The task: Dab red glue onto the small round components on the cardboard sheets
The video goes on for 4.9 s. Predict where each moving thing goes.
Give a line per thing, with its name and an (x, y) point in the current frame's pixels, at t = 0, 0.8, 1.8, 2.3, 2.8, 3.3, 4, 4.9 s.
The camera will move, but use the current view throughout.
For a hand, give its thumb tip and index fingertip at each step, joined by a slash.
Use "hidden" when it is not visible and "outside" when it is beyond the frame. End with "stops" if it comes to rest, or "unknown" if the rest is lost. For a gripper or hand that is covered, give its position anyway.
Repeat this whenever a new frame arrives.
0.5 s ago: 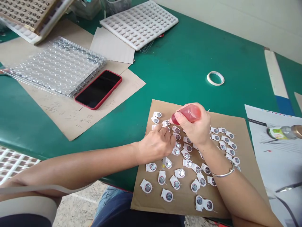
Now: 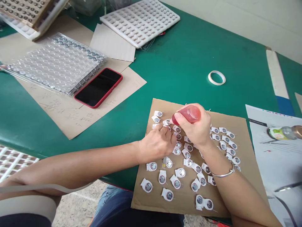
red glue squeeze bottle: (187, 115) (187, 114) (188, 113) (189, 113) (190, 114) (226, 103) (200, 123) (196, 125)
thin metal pick tool: (166, 150) (165, 150) (166, 151) (166, 146) (166, 147) (162, 143) (158, 139) (158, 138)
left hand: (171, 136)/(167, 142) (170, 136)/(167, 142) (169, 136)/(167, 141) (169, 136)/(166, 141) (169, 135)/(166, 140) (166, 134)/(164, 138) (166, 131)/(167, 134) (165, 130)/(164, 135)
right hand: (175, 114)/(183, 110) (176, 113)/(184, 110) (177, 111)/(185, 108) (178, 111)/(187, 108) (178, 113)/(187, 109) (221, 95)/(220, 95) (193, 121)/(195, 117) (187, 124)/(192, 118)

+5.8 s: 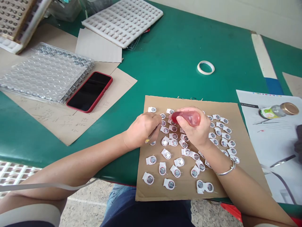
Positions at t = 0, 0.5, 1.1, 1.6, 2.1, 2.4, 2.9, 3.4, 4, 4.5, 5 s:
red glue squeeze bottle: (186, 118) (186, 119) (185, 119) (185, 119) (184, 120) (184, 120) (239, 100) hidden outside outside hidden
thin metal pick tool: (154, 131) (152, 129) (149, 123) (149, 123) (148, 122) (148, 122) (146, 119) (143, 113) (203, 157) (237, 175) (162, 141)
left hand: (158, 125)/(160, 128) (158, 124)/(159, 127) (156, 121)/(158, 124) (156, 121)/(158, 123) (157, 121)/(158, 122) (157, 120)/(158, 122) (158, 118)/(158, 118) (161, 109)/(154, 104) (222, 159)/(224, 157) (240, 174)/(245, 181) (190, 135)/(173, 132)
right hand: (178, 118)/(182, 112) (177, 119)/(182, 112) (177, 120)/(180, 113) (177, 120)/(181, 113) (176, 120)/(180, 113) (176, 120)/(180, 113) (243, 94)/(232, 93) unknown

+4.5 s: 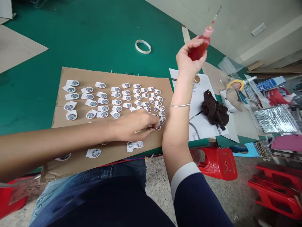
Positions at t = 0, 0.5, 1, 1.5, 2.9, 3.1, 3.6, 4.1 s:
red glue squeeze bottle: (200, 47) (276, 22) (98, 41) (55, 51) (67, 46) (48, 32) (52, 40) (50, 71)
thin metal pick tool: (147, 129) (37, 104) (7, 95) (23, 116) (18, 110) (23, 117) (27, 117) (38, 130)
left hand: (149, 128)/(152, 132) (71, 91)/(78, 101) (36, 90)/(39, 91) (38, 107)/(45, 108) (42, 103)/(46, 103) (43, 108)/(48, 108) (42, 108)/(49, 110) (44, 114)/(50, 119)
right hand: (189, 55)/(188, 46) (236, 26)/(234, 27) (101, 17)/(92, 30) (37, 32)/(54, 52) (52, 28)/(66, 42) (30, 13)/(47, 31) (35, 20)/(52, 39) (32, 73)/(47, 70)

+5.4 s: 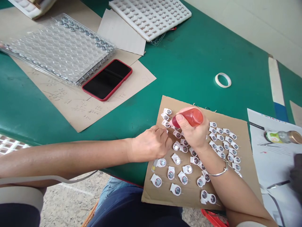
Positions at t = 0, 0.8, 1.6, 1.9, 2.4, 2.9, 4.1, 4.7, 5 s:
red glue squeeze bottle: (188, 119) (189, 117) (192, 118) (191, 120) (223, 103) (207, 134) (198, 133) stops
thin metal pick tool: (159, 153) (159, 153) (159, 152) (156, 146) (151, 129) stops
left hand: (168, 139)/(163, 142) (167, 139)/(163, 142) (165, 137)/(162, 141) (163, 135)/(161, 139) (161, 129)/(164, 130) stops
right hand: (176, 116)/(180, 115) (178, 114)/(181, 115) (180, 114)/(184, 115) (178, 118)/(184, 117) (219, 93)/(210, 101) (201, 132)/(203, 123) (190, 132)/(193, 125) stops

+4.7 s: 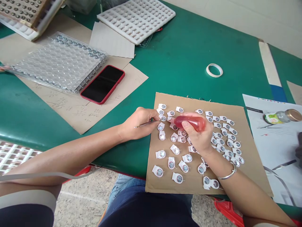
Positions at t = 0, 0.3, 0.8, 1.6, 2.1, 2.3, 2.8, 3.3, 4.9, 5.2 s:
red glue squeeze bottle: (190, 122) (190, 123) (190, 123) (187, 124) (186, 124) (197, 122) (220, 84) (199, 91) (177, 102) (177, 101)
thin metal pick tool: (147, 124) (146, 124) (147, 124) (147, 124) (147, 123) (147, 123) (146, 118) (147, 124) (153, 136) (153, 136)
left hand: (158, 122)/(158, 124) (158, 122)/(158, 124) (157, 122)/(158, 124) (157, 122)/(159, 125) (157, 122)/(159, 124) (156, 122)/(158, 125) (153, 116)/(155, 117) (155, 118)/(156, 121) (157, 123)/(156, 127) (157, 123)/(156, 127)
right hand: (182, 122)/(184, 116) (182, 122)/(184, 116) (183, 122)/(184, 116) (181, 124)/(182, 116) (179, 125)/(181, 116) (192, 121)/(193, 114) (220, 77)/(213, 75) (197, 84)/(195, 86) (167, 101)/(174, 98) (168, 100)/(175, 97)

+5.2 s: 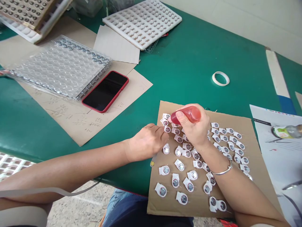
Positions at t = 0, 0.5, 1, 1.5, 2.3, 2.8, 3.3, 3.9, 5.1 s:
red glue squeeze bottle: (186, 115) (188, 115) (188, 118) (194, 114) (195, 128) (193, 127) (193, 129) (191, 130) (189, 130)
thin metal pick tool: (158, 150) (157, 148) (155, 145) (149, 128) stops
left hand: (162, 136)/(161, 140) (162, 136)/(161, 140) (160, 134)/(159, 139) (159, 127)/(160, 130) stops
right hand: (176, 114)/(183, 110) (177, 114)/(185, 110) (176, 117)/(184, 113) (182, 112)/(190, 109) (185, 128)/(190, 121) (184, 127)/(188, 121) (183, 128)/(187, 122) (182, 129)/(187, 122) (180, 129)/(184, 123)

